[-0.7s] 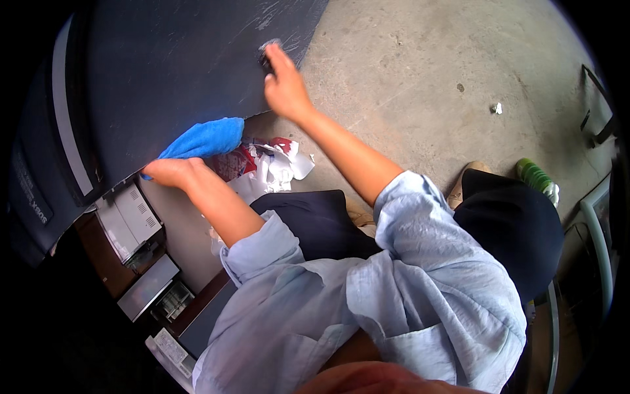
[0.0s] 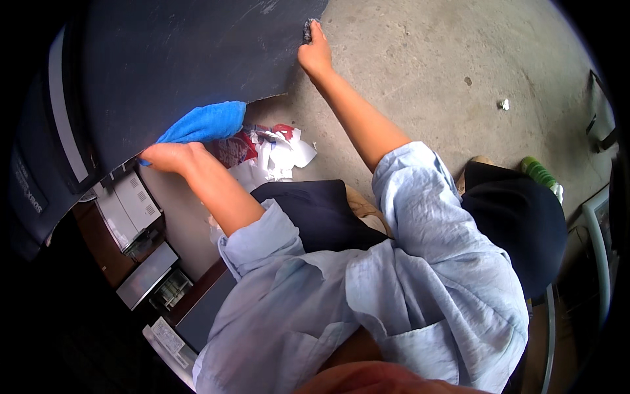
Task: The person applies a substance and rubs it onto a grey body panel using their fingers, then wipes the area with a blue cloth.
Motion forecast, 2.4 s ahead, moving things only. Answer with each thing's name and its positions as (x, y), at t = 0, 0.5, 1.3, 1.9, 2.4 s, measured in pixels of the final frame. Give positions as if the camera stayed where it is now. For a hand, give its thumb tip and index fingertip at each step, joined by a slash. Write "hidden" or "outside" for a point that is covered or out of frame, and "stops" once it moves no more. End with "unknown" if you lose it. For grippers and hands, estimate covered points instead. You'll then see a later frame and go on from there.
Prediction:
small steel wool scrubber: (309, 30) (293, 59) (283, 20) outside outside
right hand: (305, 44)/(313, 22) (293, 76)/(299, 49) (292, 47)/(284, 14) (288, 6)/outside (260, 8)/outside

